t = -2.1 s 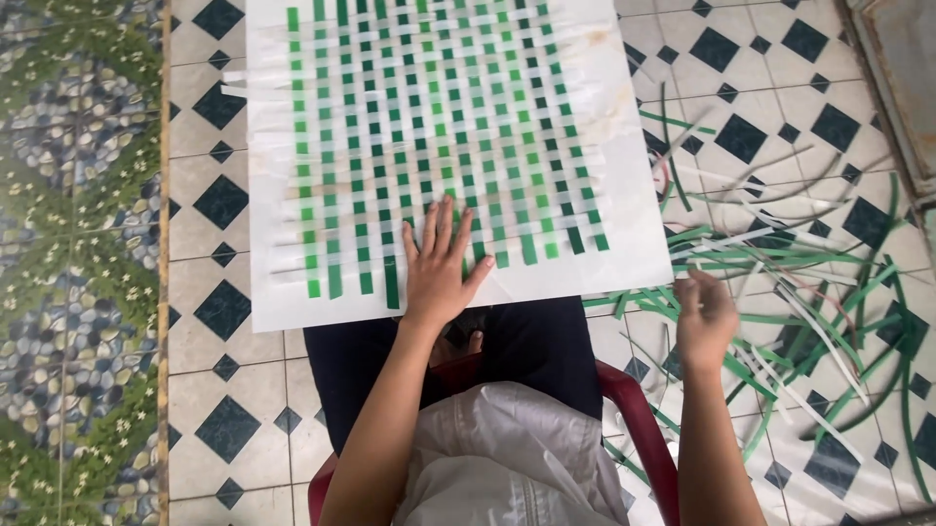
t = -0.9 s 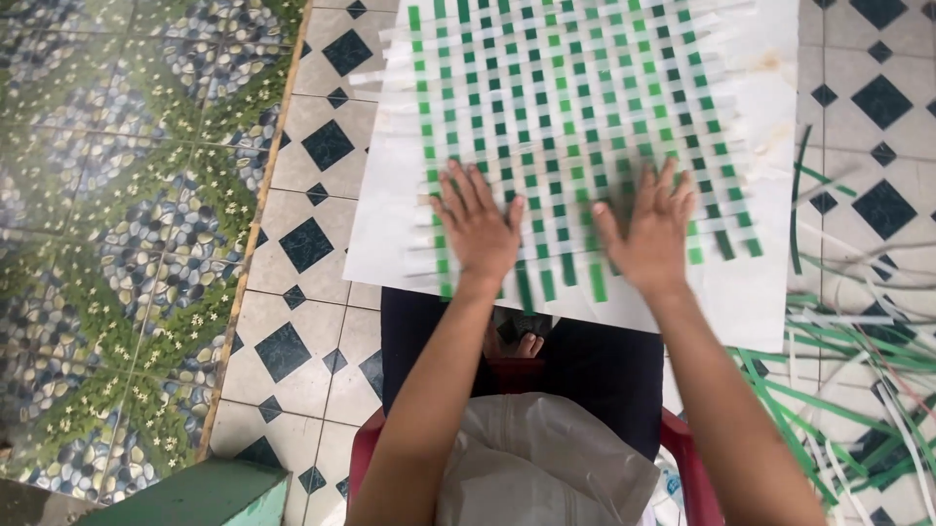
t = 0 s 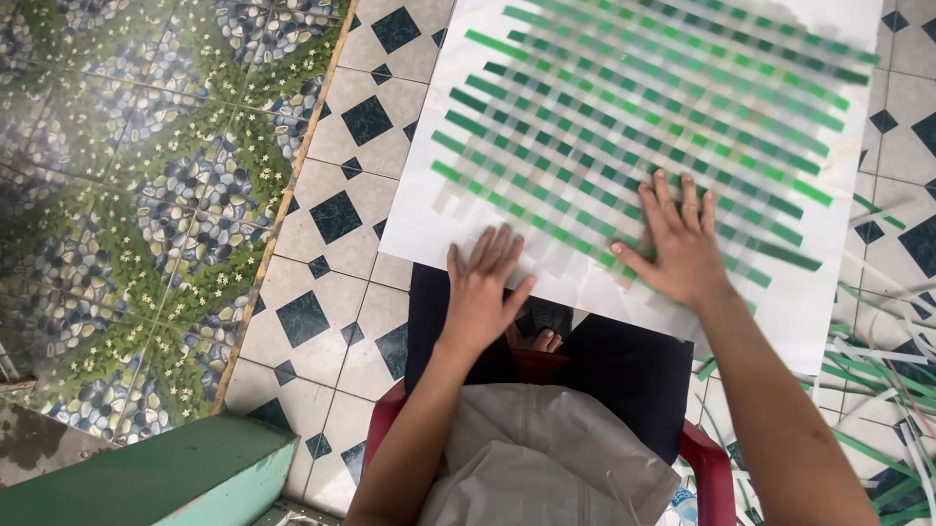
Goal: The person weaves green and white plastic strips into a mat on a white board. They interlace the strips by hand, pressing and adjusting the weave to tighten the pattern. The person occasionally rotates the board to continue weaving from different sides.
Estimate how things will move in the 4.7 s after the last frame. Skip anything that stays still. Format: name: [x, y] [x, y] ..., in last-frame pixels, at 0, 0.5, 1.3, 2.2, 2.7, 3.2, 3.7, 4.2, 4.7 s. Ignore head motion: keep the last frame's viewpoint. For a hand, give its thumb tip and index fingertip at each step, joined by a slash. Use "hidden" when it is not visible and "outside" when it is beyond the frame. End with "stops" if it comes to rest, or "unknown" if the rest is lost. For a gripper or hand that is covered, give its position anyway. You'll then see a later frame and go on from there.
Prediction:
green and white woven strip mat: [646, 134] [630, 150] [631, 132] [617, 140] stops
left hand: [532, 278]/[523, 240] [531, 295]/[527, 261] [495, 287]/[529, 248] [494, 290]/[526, 253] [496, 293]/[529, 257] [497, 292]/[527, 258] [535, 326]/[519, 258] [497, 261]/[507, 225] [499, 260]/[508, 224]
right hand: [613, 243]/[642, 186] [527, 231]/[575, 181] [530, 227]/[575, 178] [529, 229]/[577, 179] [529, 229]/[577, 178] [522, 231]/[574, 178] stops

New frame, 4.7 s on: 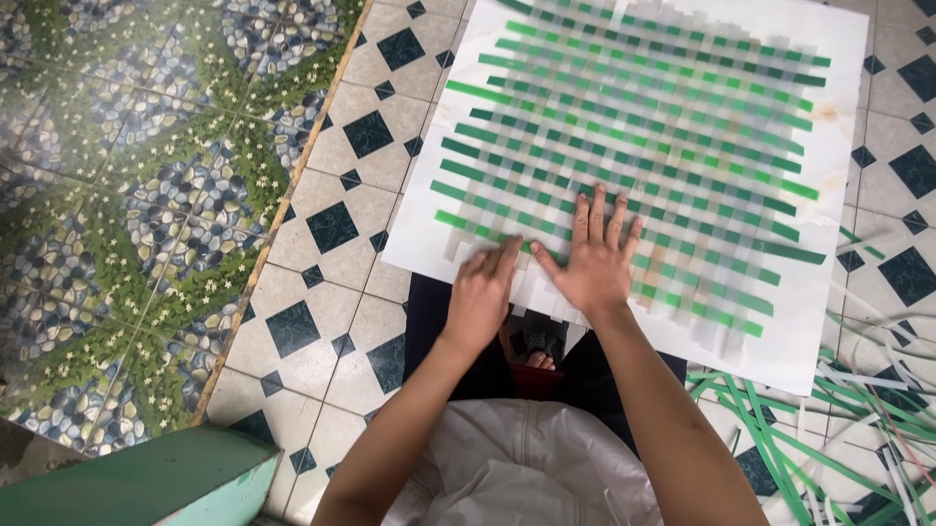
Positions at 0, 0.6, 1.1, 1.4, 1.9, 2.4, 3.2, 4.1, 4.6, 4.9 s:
left hand: [511, 273]/[522, 238] [506, 250]/[507, 255] [509, 250]/[507, 260] [485, 259]/[486, 260] [476, 289]/[487, 312] [453, 296]/[478, 324] [491, 249]/[499, 233] [488, 240]/[485, 242] [487, 245]/[481, 244] [480, 249]/[490, 215]

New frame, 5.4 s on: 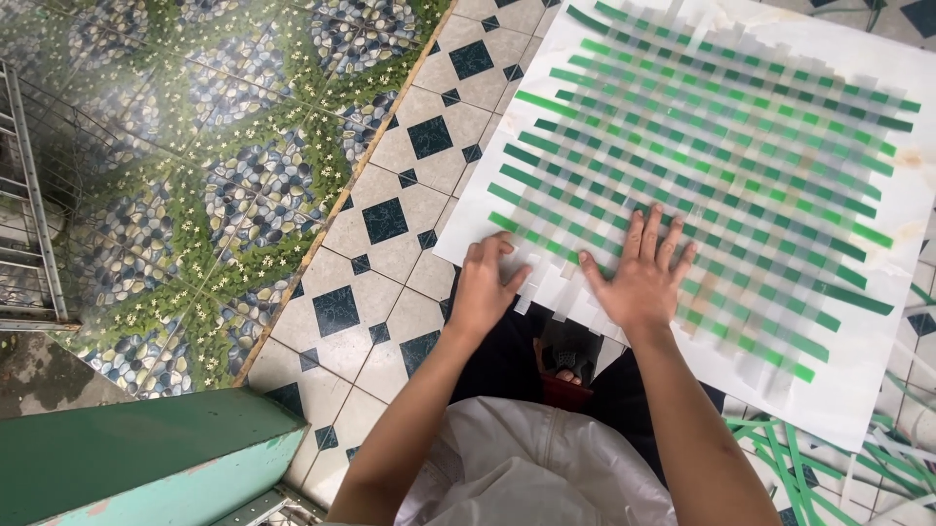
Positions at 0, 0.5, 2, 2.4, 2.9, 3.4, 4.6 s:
left hand: [527, 270]/[511, 249] [520, 273]/[510, 262] [511, 273]/[515, 243] [512, 283]/[512, 246] [510, 307]/[501, 263] [507, 300]/[499, 268] [520, 296]/[514, 249]

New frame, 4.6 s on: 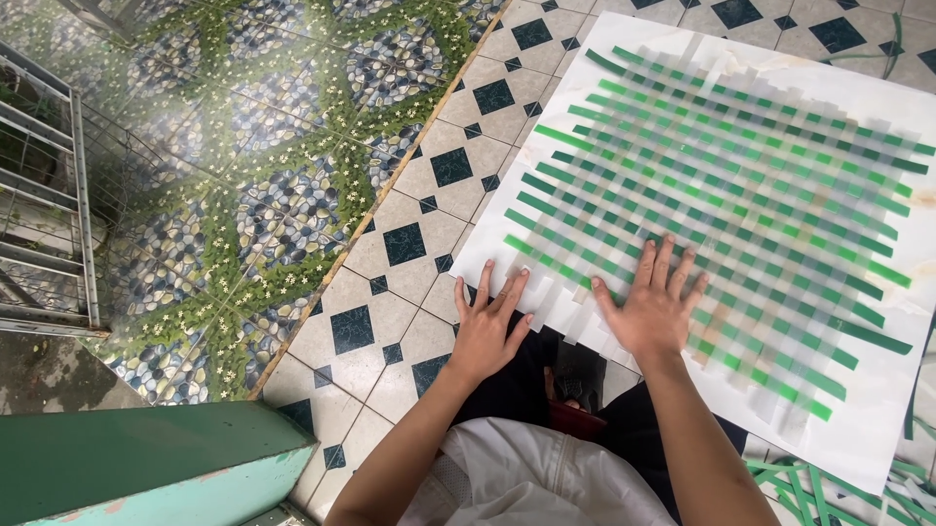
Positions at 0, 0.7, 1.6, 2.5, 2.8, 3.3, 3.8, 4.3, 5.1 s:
left hand: [532, 316]/[527, 270] [527, 293]/[538, 253] [537, 298]/[535, 255] [529, 312]/[517, 264] [527, 318]/[516, 270] [530, 317]/[515, 271] [531, 314]/[515, 269] [531, 315]/[515, 272] [528, 301]/[518, 268]

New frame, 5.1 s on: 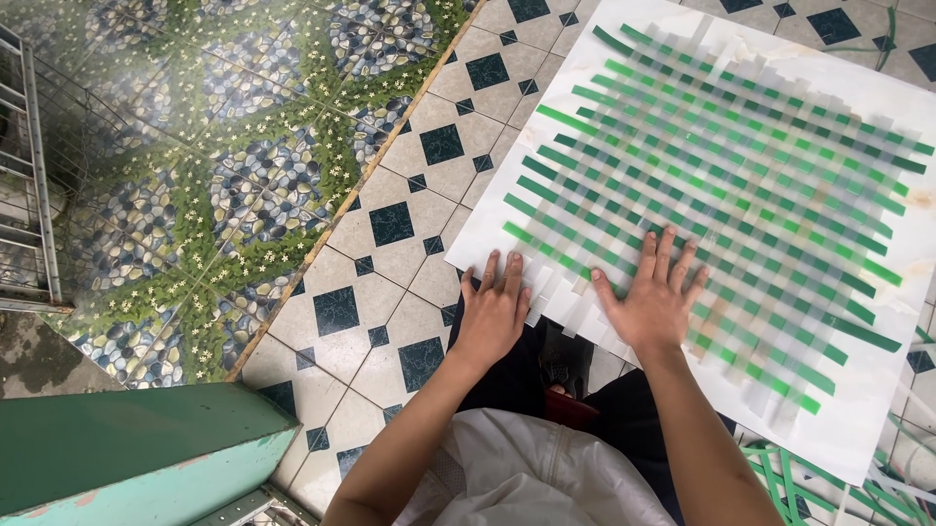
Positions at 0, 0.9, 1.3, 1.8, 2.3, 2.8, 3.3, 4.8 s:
green and white woven strip mat: [721, 213] [724, 210] [724, 209] [726, 213] [712, 206] [706, 207] [698, 200] [712, 204]
left hand: [528, 292]/[518, 257] [552, 166]/[552, 157] [563, 148]/[554, 153] [590, 200]/[580, 165] [625, 234]/[605, 180] [623, 237]/[602, 184] [626, 239]/[603, 182] [624, 235]/[599, 176]
right hand: [593, 274]/[652, 237] [595, 272]/[653, 236] [597, 273]/[653, 237] [597, 271]/[653, 234] [612, 268]/[654, 233] [610, 270]/[650, 236] [762, 240]/[829, 230] [788, 236]/[876, 247]

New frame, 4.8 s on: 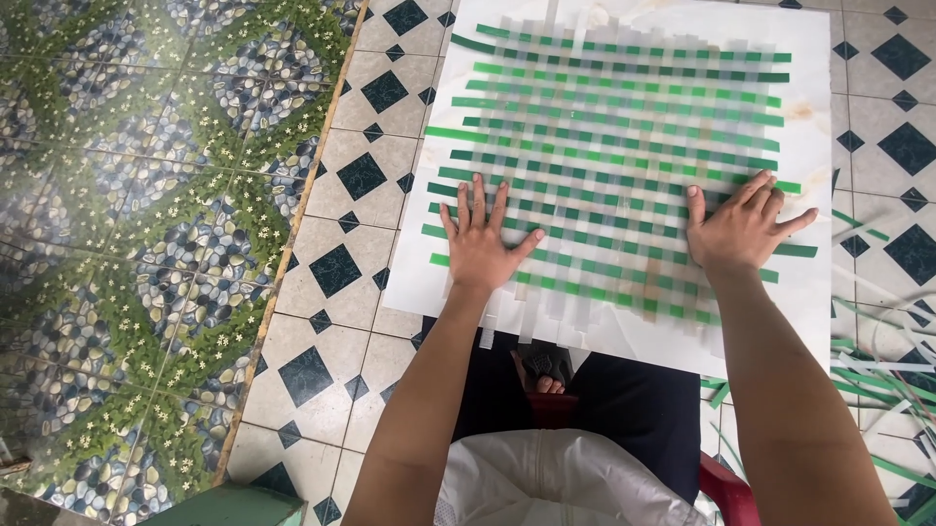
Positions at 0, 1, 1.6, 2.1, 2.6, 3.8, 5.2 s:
left hand: [541, 231]/[502, 180] [539, 233]/[501, 181] [541, 236]/[499, 179] [546, 241]/[485, 177] [531, 175]/[465, 137] [647, 205]/[598, 158] [650, 202]/[594, 151]
right hand: [692, 184]/[771, 170] [686, 185]/[774, 175] [672, 199]/[739, 173] [682, 196]/[763, 177] [686, 196]/[752, 173] [793, 208]/[828, 190] [786, 180]/[811, 204]

